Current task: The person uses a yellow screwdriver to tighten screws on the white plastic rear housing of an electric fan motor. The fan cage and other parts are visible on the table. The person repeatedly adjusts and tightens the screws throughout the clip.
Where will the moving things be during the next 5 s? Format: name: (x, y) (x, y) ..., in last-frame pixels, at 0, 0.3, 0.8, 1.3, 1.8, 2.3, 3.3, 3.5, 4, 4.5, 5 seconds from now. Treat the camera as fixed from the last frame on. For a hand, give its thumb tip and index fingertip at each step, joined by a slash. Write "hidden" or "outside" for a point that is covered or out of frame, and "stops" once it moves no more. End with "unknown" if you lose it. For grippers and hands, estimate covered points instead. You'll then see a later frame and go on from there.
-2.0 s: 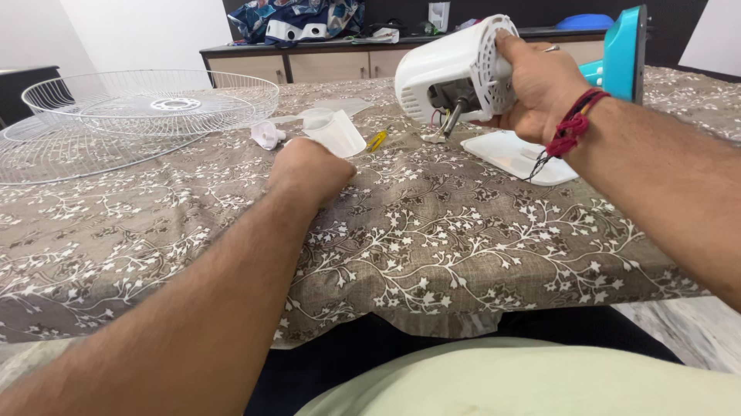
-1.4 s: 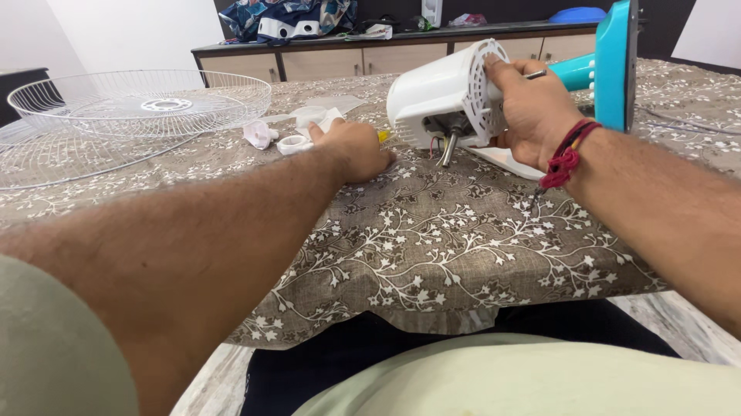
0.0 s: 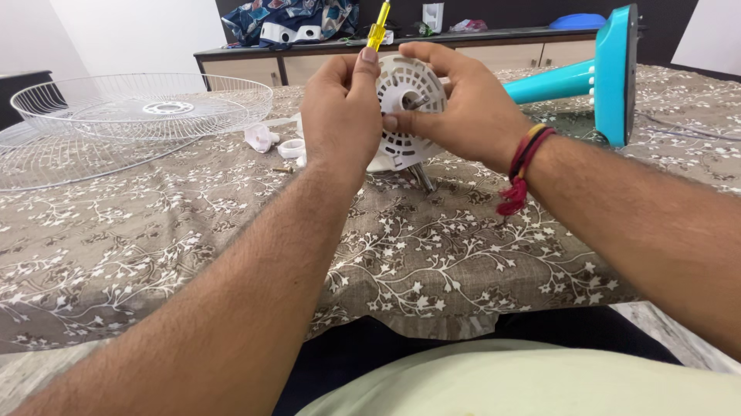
white fan motor with slotted plastic housing: (405, 113) (405, 112) (401, 114) (400, 114) (406, 116) (412, 120) (418, 107) (420, 104) (420, 98) (423, 98) (416, 115)
yellow screwdriver: (376, 35) (376, 37) (372, 40) (375, 41) (397, 59) (422, 56) (461, 120) (459, 119) (459, 118) (457, 117) (458, 100)
left hand: (367, 55)/(379, 74) (368, 54)/(380, 79) (361, 58)/(377, 76) (364, 61)/(372, 78) (384, 77)/(381, 82) (400, 70)/(394, 107) (434, 104)/(434, 96) (438, 101)/(438, 94) (447, 95)/(444, 85) (439, 92)/(445, 80) (432, 101)/(425, 92)
right hand: (387, 129)/(400, 52) (415, 131)/(420, 61) (430, 121)/(433, 80) (421, 112)/(421, 97) (437, 71)/(428, 42) (435, 70)/(435, 50) (411, 149)/(456, 96) (415, 149)/(456, 99) (419, 150)/(449, 95) (414, 148)/(442, 96) (428, 100)/(431, 88)

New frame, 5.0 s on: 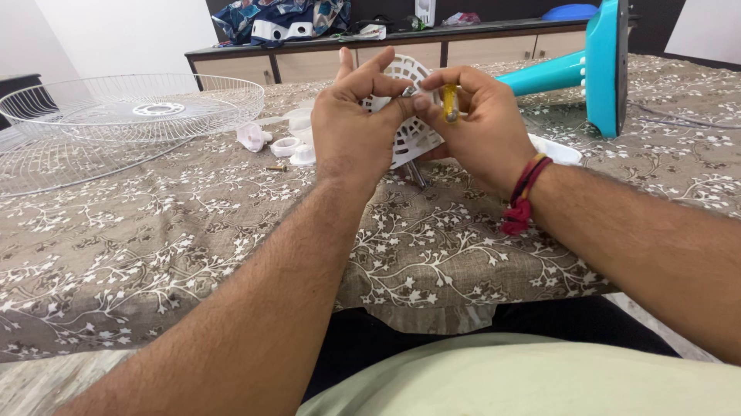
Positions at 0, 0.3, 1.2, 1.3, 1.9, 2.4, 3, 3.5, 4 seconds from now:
white fan motor with slotted plastic housing: (408, 118) (405, 119) (406, 122) (407, 121) (410, 122) (412, 123) (401, 116) (395, 122) (381, 119)
yellow screwdriver: (449, 102) (440, 106) (442, 119) (441, 117) (447, 118) (451, 113) (508, 98) (484, 120) (478, 126)
left hand: (423, 104)/(415, 95) (423, 104)/(415, 97) (429, 105)/(418, 97) (429, 106)/(418, 98) (430, 105)/(422, 94) (427, 107)/(421, 101) (413, 114)/(412, 107) (422, 133)/(412, 123) (398, 114)/(388, 107)
right hand: (419, 103)/(422, 91) (412, 96)/(415, 95) (419, 98)/(425, 100) (421, 98)/(425, 101) (423, 99)/(420, 93) (420, 95)/(421, 86) (469, 102)/(470, 99) (445, 115)/(437, 114) (441, 114)/(427, 113)

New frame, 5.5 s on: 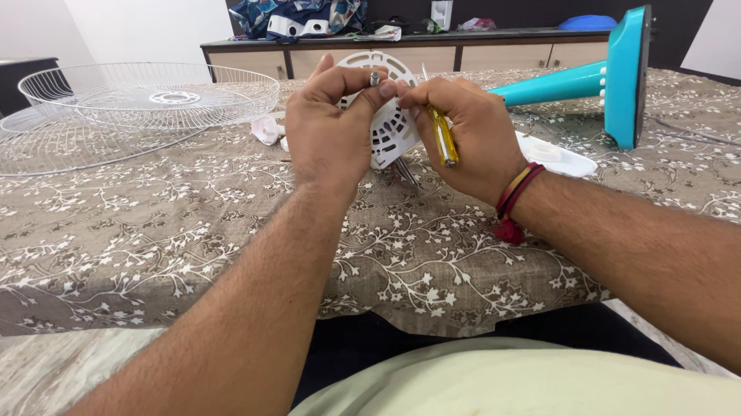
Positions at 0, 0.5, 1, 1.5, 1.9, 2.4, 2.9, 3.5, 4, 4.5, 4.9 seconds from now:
white fan motor with slotted plastic housing: (384, 112) (387, 114) (384, 107) (395, 97) (422, 66) (431, 100) (430, 105) stops
yellow screwdriver: (443, 136) (447, 135) (451, 139) (449, 144) (479, 116) (487, 141) (486, 142) (481, 119) (508, 57) (470, 171) (478, 168)
left hand: (387, 89)/(387, 82) (386, 80)/(388, 82) (384, 69)/(376, 69) (387, 45)/(392, 58) (414, 5)/(425, 15) (442, 51)/(449, 52) (443, 65)/(442, 59) (440, 66)/(440, 63) (440, 70)/(442, 68) (444, 70)/(445, 64) (443, 69)/(443, 61)
right hand: (416, 109)/(406, 101) (419, 109)/(410, 102) (420, 113)/(413, 106) (419, 117)/(412, 109) (450, 78)/(443, 72) (458, 110)/(453, 105) (455, 111)/(448, 104) (476, 92)/(475, 87) (491, 72)/(493, 68) (491, 158)/(479, 152) (493, 159)/(464, 152)

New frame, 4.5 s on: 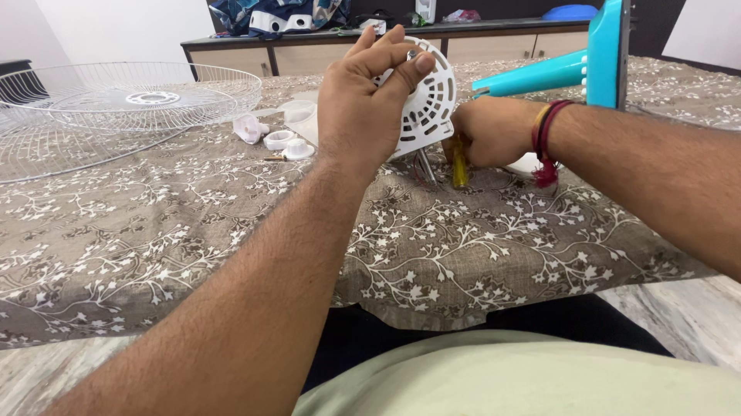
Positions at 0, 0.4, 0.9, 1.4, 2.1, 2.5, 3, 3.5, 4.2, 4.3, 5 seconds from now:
yellow screwdriver: (459, 165) (467, 161) (464, 166) (464, 166) (464, 166) (464, 166) (464, 166) (464, 166) (464, 166) (464, 166) (470, 123)
left hand: (429, 61)/(429, 56) (428, 61)/(428, 52) (434, 62)/(431, 54) (435, 65)/(432, 57) (433, 69)/(433, 60) (430, 64)/(430, 58) (437, 73)/(437, 68) (442, 83)/(436, 63) (446, 80)/(440, 65) (441, 81)/(436, 68) (435, 74)/(431, 61)
right hand: (479, 152)/(467, 145) (481, 152)/(452, 145) (465, 47)/(469, 47) (446, 75)/(445, 67) (437, 79)/(437, 65) (439, 81)/(436, 70) (424, 83)/(439, 81) (427, 85)/(437, 78) (428, 86)/(444, 83) (431, 87)/(439, 75) (484, 126)/(485, 121)

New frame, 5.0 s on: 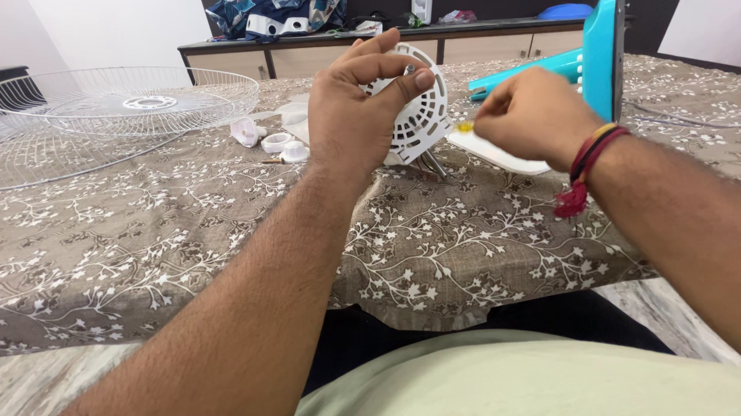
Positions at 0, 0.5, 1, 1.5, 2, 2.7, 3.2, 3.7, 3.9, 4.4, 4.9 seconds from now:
yellow screwdriver: (465, 126) (500, 19) (495, 36) (488, 38) (487, 38) (473, 24) (465, 26) (469, 48) (469, 49) (468, 52) (465, 59)
left hand: (430, 79)/(425, 66) (429, 78)/(424, 68) (432, 80)/(427, 70) (435, 81)/(428, 70) (436, 80)/(428, 70) (436, 72)/(432, 63) (443, 78)/(439, 64) (453, 83)/(447, 69) (449, 81)/(445, 69) (453, 88)/(449, 79) (454, 86)/(446, 78)
right hand: (480, 128)/(481, 124) (510, 20)/(492, 14) (501, 42)/(503, 34) (495, 48)/(495, 37) (491, 44)/(492, 32) (490, 25)/(476, 21) (476, 27)/(479, 15) (498, 33)/(535, 35) (481, 53)/(513, 33) (453, 35)/(480, 32) (462, 52)/(490, 44)

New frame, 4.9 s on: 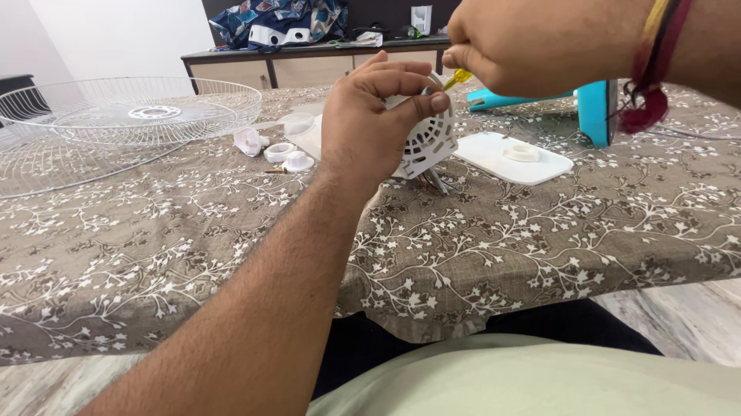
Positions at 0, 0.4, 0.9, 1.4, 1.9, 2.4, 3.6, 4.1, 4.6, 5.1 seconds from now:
yellow screwdriver: (461, 75) (451, 74) (462, 53) (462, 65) (466, 52) (464, 55) (473, 68) (468, 59) (480, 74) (454, 94)
left hand: (451, 99)/(443, 92) (446, 96)/(439, 92) (444, 93)/(439, 82) (443, 94)/(439, 87) (444, 95)/(440, 87) (445, 98)/(441, 86) (447, 97)/(442, 87) (448, 99)/(445, 88) (455, 116)/(451, 109) (454, 122)/(451, 117)
right hand: (459, 67)/(486, 59) (468, 66)/(492, 60) (464, 62)/(474, 59) (473, 69)/(472, 60) (465, 60)/(473, 59) (453, 79)/(465, 65) (478, 80)/(479, 67) (469, 73)/(474, 53) (483, 89)/(497, 52) (480, 78)/(486, 81)

